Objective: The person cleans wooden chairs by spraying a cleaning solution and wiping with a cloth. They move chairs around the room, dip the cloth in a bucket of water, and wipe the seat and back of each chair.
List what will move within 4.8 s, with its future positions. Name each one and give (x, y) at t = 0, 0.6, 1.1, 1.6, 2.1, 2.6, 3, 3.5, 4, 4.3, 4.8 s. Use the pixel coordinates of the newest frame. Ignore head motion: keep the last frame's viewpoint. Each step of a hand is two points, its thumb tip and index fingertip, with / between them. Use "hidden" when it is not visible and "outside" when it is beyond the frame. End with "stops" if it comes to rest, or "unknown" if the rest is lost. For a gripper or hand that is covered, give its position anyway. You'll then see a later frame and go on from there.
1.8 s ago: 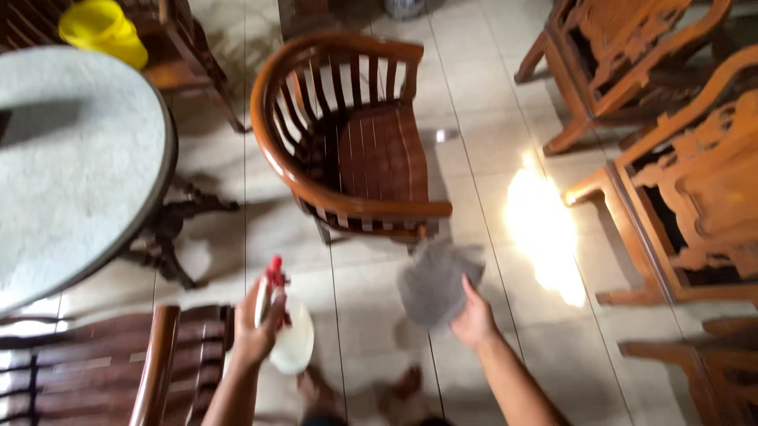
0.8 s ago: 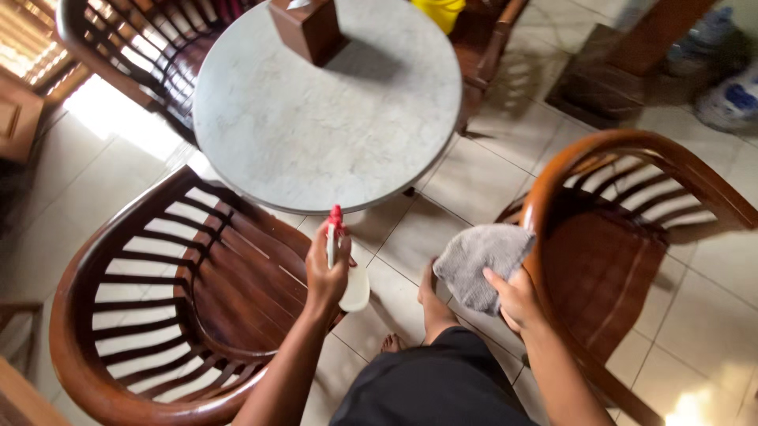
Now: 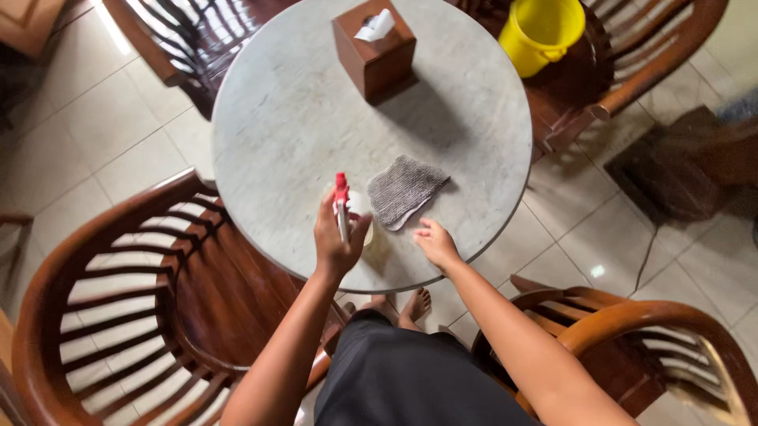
curved wooden slat-back armchair: (610, 361) (610, 361) (577, 385) (562, 381) (556, 383) (564, 377) (558, 355) (556, 378) (523, 387) (512, 373) (528, 362)
left hand: (371, 221)/(338, 189) (511, 310)/(523, 312) (568, 359)/(602, 346) (677, 332)/(668, 308) (651, 314)/(638, 299) (538, 289)/(522, 262) (486, 324)/(465, 310) outside outside outside outside
right hand: (416, 238)/(421, 221) (539, 419)/(532, 423) outside outside outside outside (722, 424)/(715, 420) (713, 359)/(706, 352) (630, 309)/(629, 308) (607, 295)/(607, 294) (618, 279)/(619, 280)

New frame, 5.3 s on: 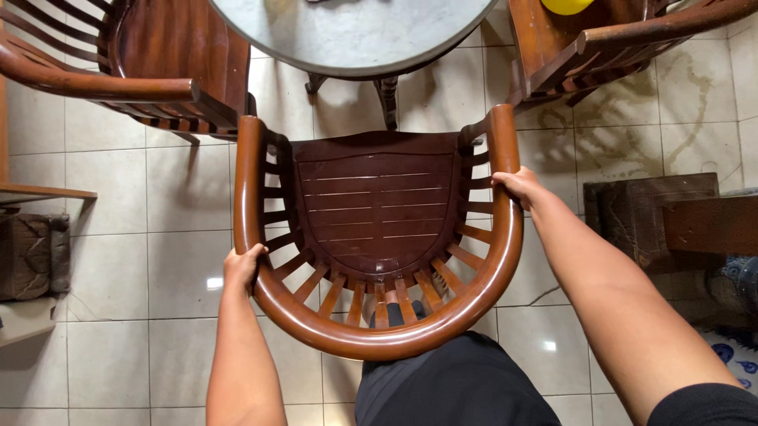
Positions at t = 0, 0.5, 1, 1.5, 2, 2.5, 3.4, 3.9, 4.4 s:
curved wooden slat-back armchair: (379, 231) (375, 223) (376, 218) (368, 210) stops
yellow plastic bucket: (567, 6) (567, 6) (567, 6) (567, 6) (567, 6) (567, 6) (567, 6) outside outside
left hand: (263, 246)/(257, 246) (258, 232)/(250, 238) (261, 227)/(234, 218) (372, 214)/(368, 208) (568, 162)/(554, 145) (592, 16)/(565, 1) outside (566, 9)/(544, 16) outside
right hand: (494, 175)/(495, 179) (484, 164)/(487, 165) (488, 159)/(510, 144) (562, 259)/(562, 248) (654, 220)/(646, 213) (716, 79)/(711, 65) outside outside outside

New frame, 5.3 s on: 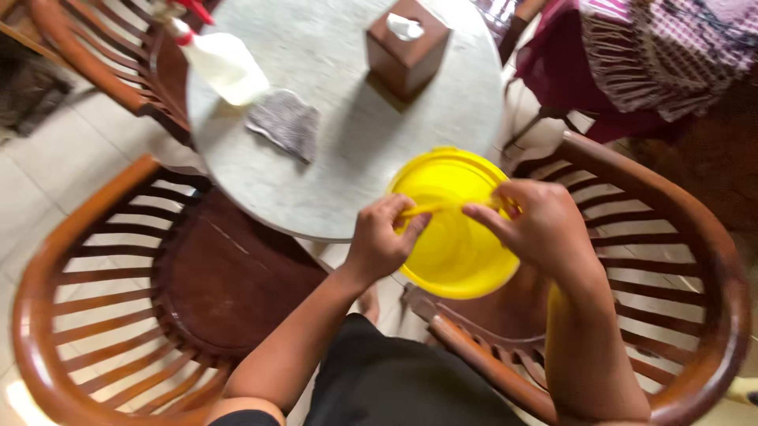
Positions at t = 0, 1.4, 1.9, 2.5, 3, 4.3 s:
curved wooden slat-back armchair: (574, 290) (574, 290) (552, 266) (542, 277) (549, 279) (451, 360)
yellow plastic bucket: (454, 222) (350, 161) stops
left hand: (428, 214)/(413, 214) (394, 267)/(394, 243) (436, 314)/(424, 312) (437, 320)/(443, 323) (478, 359)/(474, 354) outside
right hand: (466, 214)/(498, 204) (598, 365)/(608, 356) (666, 358)/(684, 347) (628, 208)/(651, 182) (627, 181)/(636, 172) (520, 273)/(526, 254)

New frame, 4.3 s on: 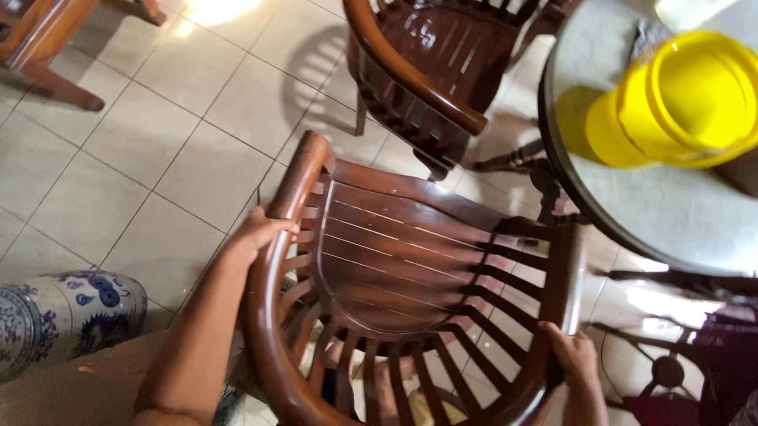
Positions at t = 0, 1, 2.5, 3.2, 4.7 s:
curved wooden slat-back armchair: (403, 284) (226, 201) outside outside outside
left hand: (294, 230)/(293, 216) (38, 144)/(35, 137) outside outside outside
right hand: (544, 325)/(554, 333) (381, 188)/(394, 201) outside outside outside

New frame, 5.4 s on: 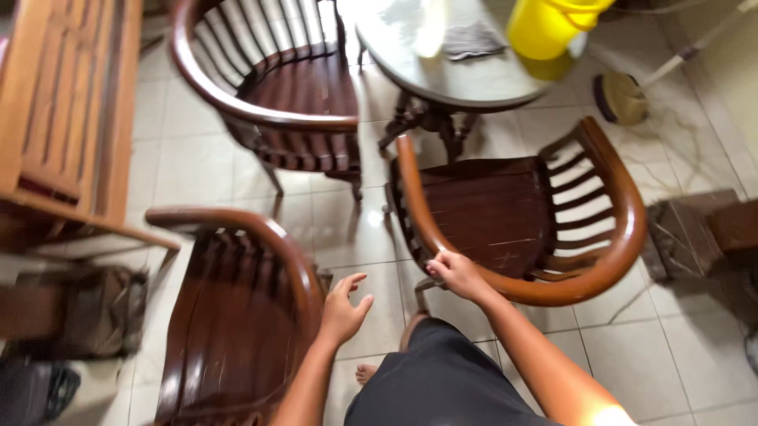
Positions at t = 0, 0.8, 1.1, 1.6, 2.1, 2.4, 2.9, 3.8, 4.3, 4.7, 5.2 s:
gray cloth: (471, 43) (471, 43) (471, 43) (471, 43) (475, 44) (535, 68) (642, 202) outside outside (718, 9) (554, 8)
left hand: (368, 297)/(362, 274) (433, 86)/(418, 63) outside (481, 41)/(487, 27) (470, 66)/(467, 51) (503, 76)/(515, 87) (609, 197)/(614, 190) (747, 160)/(730, 146) (739, 97)/(710, 89) (720, 22)/(692, 16) (552, 12)/(542, 11)
right hand: (432, 263)/(436, 271) (532, 156)/(526, 157) (535, 39)/(537, 42) (492, 64)/(496, 60) (481, 62)/(490, 56) (530, 96)/(538, 87) (658, 240)/(666, 221) outside outside (729, 7)/outside outside

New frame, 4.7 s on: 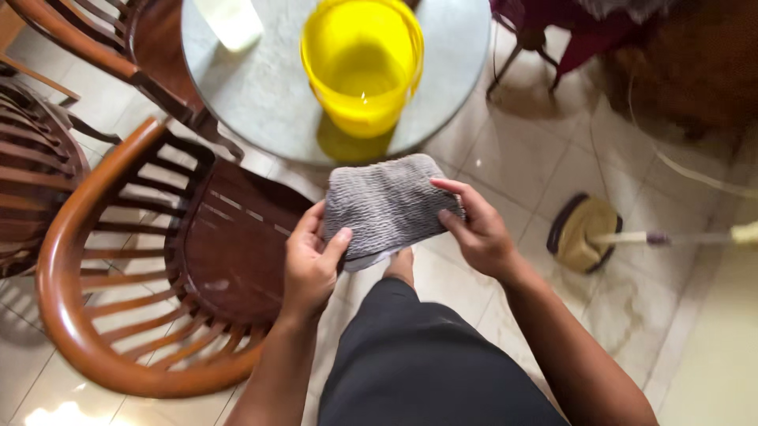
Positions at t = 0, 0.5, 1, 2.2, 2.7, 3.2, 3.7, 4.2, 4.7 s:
gray cloth: (388, 208) (365, 76) (366, 108) (380, 109) (380, 102) (363, 99) (379, 111) (367, 83) (372, 68)
left hand: (348, 226)/(342, 193) (345, 81)/(340, 72) (361, 108)/(345, 95) (360, 87)/(357, 89) (371, 99)/(366, 102) (360, 90)/(355, 74) (366, 99)/(360, 101) (353, 61)/(353, 62) (357, 56)/(352, 54)
right hand: (440, 216)/(433, 185) (383, 66)/(377, 58) (388, 129)/(391, 133) (371, 106)/(371, 108) (382, 97)/(380, 100) (379, 100)/(377, 105) (387, 107)/(385, 111) (363, 63)/(353, 63) (359, 48)/(349, 65)

